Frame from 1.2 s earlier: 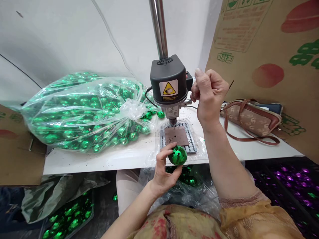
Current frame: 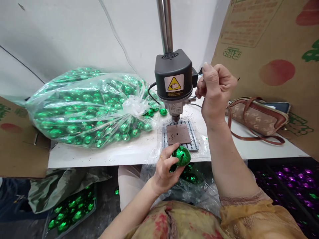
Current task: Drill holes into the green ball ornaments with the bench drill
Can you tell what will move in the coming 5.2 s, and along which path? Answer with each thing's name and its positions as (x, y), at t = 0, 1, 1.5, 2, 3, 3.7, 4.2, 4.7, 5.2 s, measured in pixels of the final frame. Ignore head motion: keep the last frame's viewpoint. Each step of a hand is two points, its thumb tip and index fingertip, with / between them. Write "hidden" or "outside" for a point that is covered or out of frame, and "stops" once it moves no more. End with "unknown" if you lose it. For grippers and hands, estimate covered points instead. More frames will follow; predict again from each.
green faceted ball ornament: (163, 112) (163, 112) (161, 112) (160, 112) (146, 134) (147, 143) (152, 147) (149, 144) (152, 124)
drill feed lever with red knob: (200, 88) (201, 84) (195, 87) (199, 83) (203, 67) (202, 69) stops
left hand: (184, 164)/(180, 162) (179, 171)/(188, 168) unknown
right hand: (207, 61)/(210, 86) (203, 65)/(206, 90) (203, 67)/(206, 91) (201, 67)/(204, 91) (229, 32)/(196, 66) (199, 72)/(197, 77) (196, 147)/(193, 145) (192, 148)/(187, 143) (196, 151)/(193, 147)

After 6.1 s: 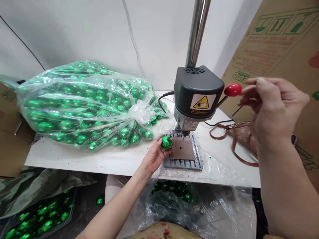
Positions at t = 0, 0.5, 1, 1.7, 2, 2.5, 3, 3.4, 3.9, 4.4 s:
green faceted ball ornament: (166, 143) (157, 149) (166, 147) (175, 142) (176, 141) (176, 143) (177, 143) (179, 141) (184, 145) (182, 143)
left hand: (163, 138)/(164, 134) (156, 144)/(156, 141) (163, 144)/(162, 138) (176, 140)/(173, 135) (175, 137)/(173, 133) (176, 140)/(173, 136) (181, 147)/(174, 136) (180, 143)/(177, 135) (186, 149)/(182, 138) (185, 148)/(181, 138)
right hand: (257, 82)/(245, 82) (246, 101)/(239, 95) (246, 78)/(234, 82) (232, 67)/(225, 87) (234, 66)/(221, 92) (243, 63)/(223, 92) (248, 63)/(224, 92) (257, 59)/(224, 90) (237, 63)/(224, 91) (243, 61)/(224, 89)

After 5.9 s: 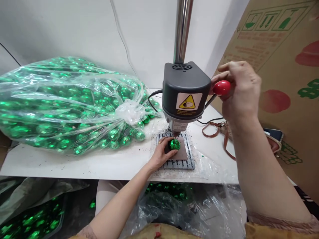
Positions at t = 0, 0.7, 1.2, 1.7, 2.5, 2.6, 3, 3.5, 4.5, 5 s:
green faceted ball ornament: hidden (147, 120) (147, 120) (147, 120) (147, 120) (147, 120) (147, 120) (147, 120) (147, 120) (158, 130)
drill feed lever with red knob: (221, 88) (218, 100) (215, 111) (213, 128) (213, 131) (213, 131) (211, 133) (215, 122) (213, 115) (213, 115)
left hand: (177, 150)/(175, 138) (178, 150)/(175, 139) (178, 150)/(175, 139) (178, 150)/(174, 139) (178, 151)/(174, 139) (178, 151)/(174, 139) (178, 151)/(174, 140) (178, 150)/(174, 140) (158, 138)/(162, 135) unknown

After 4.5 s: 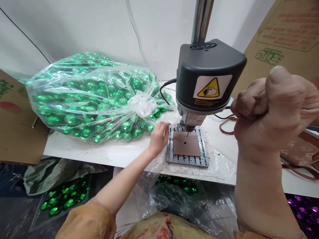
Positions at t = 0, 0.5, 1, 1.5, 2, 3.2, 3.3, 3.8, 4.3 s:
green faceted ball ornament: (157, 113) (168, 123) (182, 136) (187, 140) (188, 139) (188, 139) (188, 139) (193, 161) hidden
drill feed lever with red knob: (243, 105) (244, 104) (250, 104) (250, 104) (247, 110) (235, 126) (232, 127) (250, 101) (247, 100)
right hand: (268, 73)/(263, 115) (268, 74)/(264, 114) (274, 71)/(264, 112) (272, 73)/(264, 113) (266, 89)/(259, 126) (231, 133)/(251, 151) (228, 135)/(247, 153) (273, 65)/(264, 105) (273, 68)/(264, 107)

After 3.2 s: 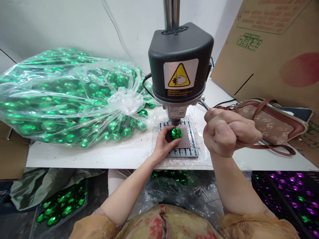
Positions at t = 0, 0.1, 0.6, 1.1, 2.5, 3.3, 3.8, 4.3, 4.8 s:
green faceted ball ornament: (176, 133) (176, 133) (181, 155) hidden hidden hidden hidden hidden hidden
green faceted ball ornament: (143, 114) (143, 114) (143, 114) (140, 114) (174, 134) (178, 135) stops
drill feed lever with red knob: (213, 116) (212, 118) (221, 89) (218, 89) (224, 91) (219, 109) (215, 115) (214, 117) (223, 95)
left hand: (180, 138)/(175, 128) (180, 138)/(174, 128) (187, 160)/(181, 149) (155, 121)/(158, 119) (175, 136)/(172, 126) (180, 139)/(174, 128) stops
right hand: (209, 123)/(230, 139) (208, 126)/(226, 142) (237, 47)/(234, 92) (238, 51)/(234, 95) (245, 54)/(232, 97) (232, 95)/(231, 126) (218, 115)/(231, 133) (212, 123)/(226, 137) (229, 72)/(231, 109)

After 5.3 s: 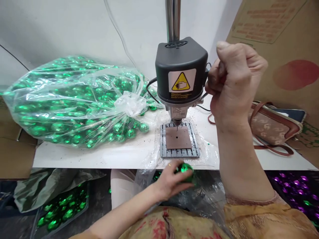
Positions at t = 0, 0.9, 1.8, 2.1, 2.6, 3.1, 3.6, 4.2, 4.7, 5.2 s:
green faceted ball ornament: (153, 108) (155, 106) (167, 130) (169, 132) (172, 133) (179, 132) stops
drill feed lever with red knob: (215, 80) (213, 76) (215, 78) (216, 79) (216, 79) (218, 79) (219, 85) (214, 110) (213, 112) (211, 116)
left hand: (189, 180)/(192, 170) (160, 106)/(158, 104) (166, 130)/(164, 125) (169, 132)/(166, 125) (172, 130)/(169, 125) (181, 137)/(175, 127) (181, 140)/(176, 128) stops
right hand: (219, 42)/(229, 72) (222, 40)/(223, 75) (228, 37)/(230, 73) (225, 36)/(230, 74) (223, 38)/(232, 73) (225, 36)/(231, 73) (228, 44)/(229, 83) (223, 101)/(225, 125) (216, 115)/(225, 130) (209, 124)/(221, 136)

